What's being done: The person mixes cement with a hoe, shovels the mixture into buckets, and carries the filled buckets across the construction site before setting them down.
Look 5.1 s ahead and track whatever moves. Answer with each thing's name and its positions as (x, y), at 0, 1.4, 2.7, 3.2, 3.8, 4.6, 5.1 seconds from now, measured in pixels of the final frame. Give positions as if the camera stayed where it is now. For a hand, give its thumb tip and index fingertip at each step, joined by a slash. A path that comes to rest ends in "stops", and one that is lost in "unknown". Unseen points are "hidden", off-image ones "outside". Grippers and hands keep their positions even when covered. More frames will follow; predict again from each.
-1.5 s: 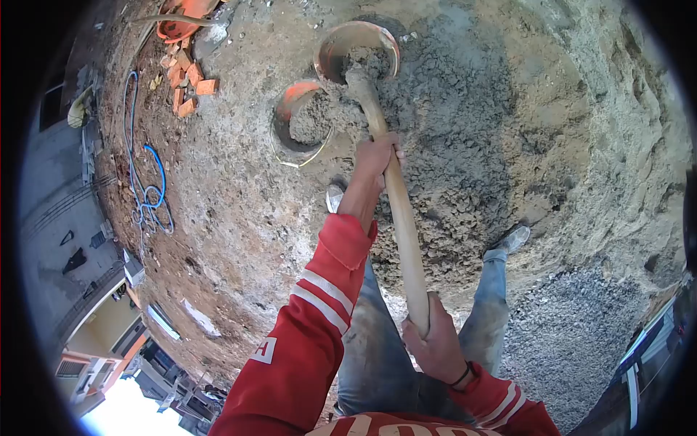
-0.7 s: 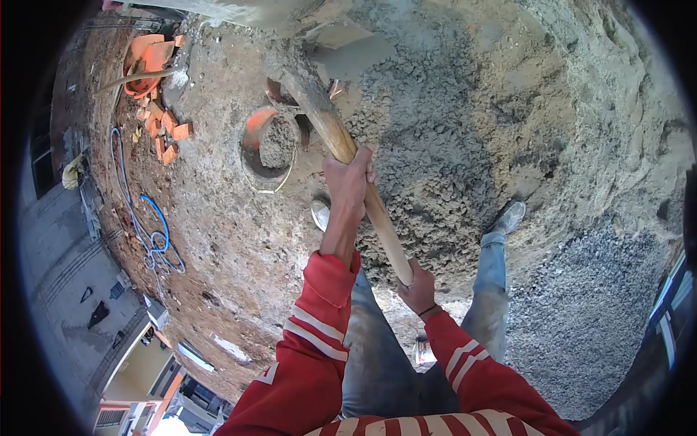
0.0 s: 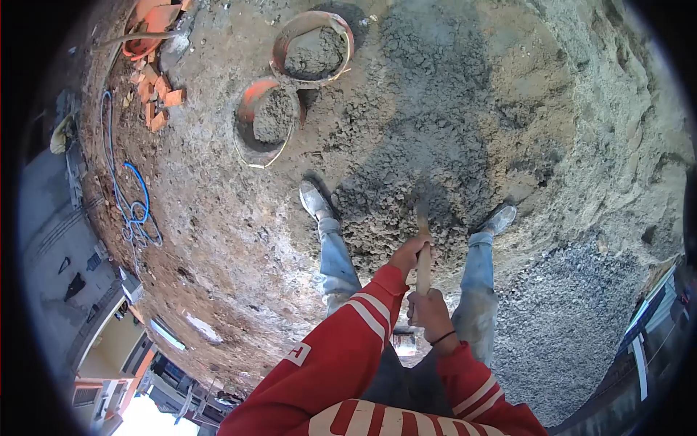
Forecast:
hoe with wooden handle: (423, 231) (386, 229) (187, 195) (425, 182) (311, 164) (313, 140) (315, 124)
orange cement bucket: (268, 118) (268, 118) (268, 118) (268, 118) (268, 118) (246, 106) (240, 115)
orange cement bucket: (314, 49) (314, 49) (314, 49) (314, 49) (314, 49) (295, 41) (289, 43)
left hand: (433, 235)/(429, 238) (398, 238)/(394, 241) (218, 179)/(213, 182) (293, 266)/(291, 265) (232, 247)/(235, 247) (233, 129)/(237, 133) (227, 134)/(227, 146)
right hand: (411, 292)/(412, 298) (396, 309)/(402, 302) (359, 226)/(361, 216) (471, 255)/(479, 245) (283, 169)/(291, 160) (299, 19)/(288, 26) (288, 19)/(287, 27)

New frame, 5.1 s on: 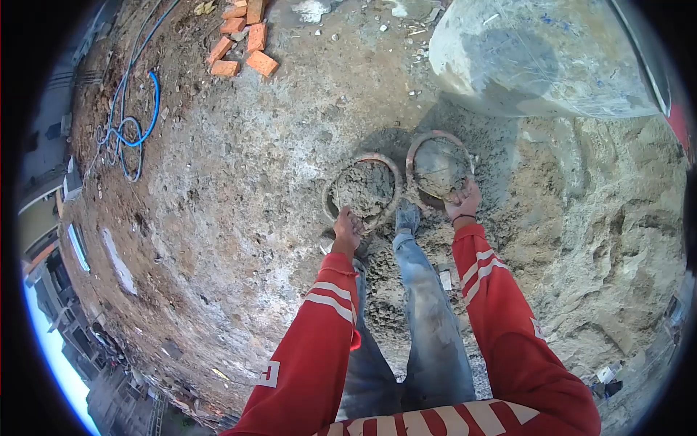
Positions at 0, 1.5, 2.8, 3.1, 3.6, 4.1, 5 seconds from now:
orange cement bucket: (363, 190) (165, 258) (91, 80) (91, 56) (93, 43) hidden (79, 53)
orange cement bucket: (440, 167) (284, 113) outside outside hidden hidden hidden
left hand: (346, 203)/(344, 217) (157, 281)/(160, 281) (79, 100)/(81, 93) (80, 72)/(77, 72) (84, 53)/(80, 52) unknown
right hand: (474, 178)/(469, 184) (279, 105)/(281, 108) outside unknown

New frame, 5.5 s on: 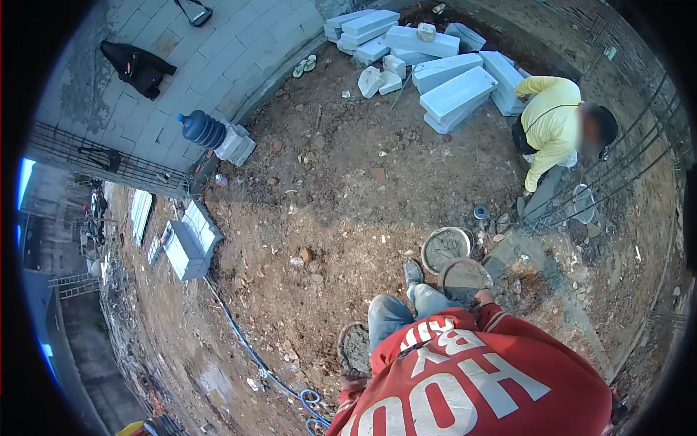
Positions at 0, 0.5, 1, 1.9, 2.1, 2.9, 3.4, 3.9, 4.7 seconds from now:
orange cement bucket: (355, 349) (333, 252) (314, 178) (285, 95) (286, 85) (285, 47) (289, 37) (299, 18) (338, 3)
orange cement bucket: (465, 281) (454, 209) (416, 146) (367, 52) (356, 39) (354, 11) (355, 2) stops
left hand: (351, 365)/(352, 373) (324, 259)/(320, 265) (294, 173)/(293, 177) (272, 86)/(269, 88) (271, 76)/(268, 77) (271, 39)/(270, 39) (278, 28)/(275, 28) (293, 9)/(290, 9) outside
right hand: (478, 289)/(475, 290) (462, 210)/(462, 213) (433, 139)/(425, 142) (368, 47)/(369, 47) (359, 32)/(359, 31) (358, 4)/(359, 4) outside outside outside

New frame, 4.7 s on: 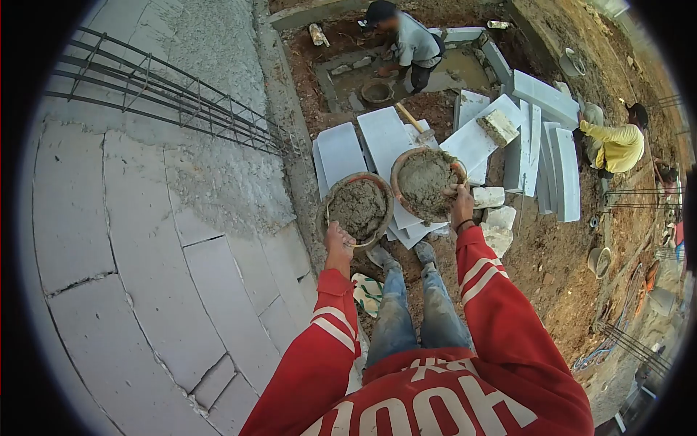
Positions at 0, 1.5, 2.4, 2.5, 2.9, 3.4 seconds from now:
orange cement bucket: (427, 183) (428, 183) (433, 183) (435, 184) (439, 185) (442, 186)
left hand: (333, 217)/(333, 230) (313, 210)/(319, 217) (318, 215)/(320, 219) (318, 215)/(319, 220) (341, 260)/(334, 261) (400, 315)/(390, 313)
right hand: (462, 181)/(452, 180) (457, 183)/(448, 187) (458, 181)/(445, 190) (456, 181)/(446, 189) (473, 201)/(467, 207) (523, 269)/(524, 273)

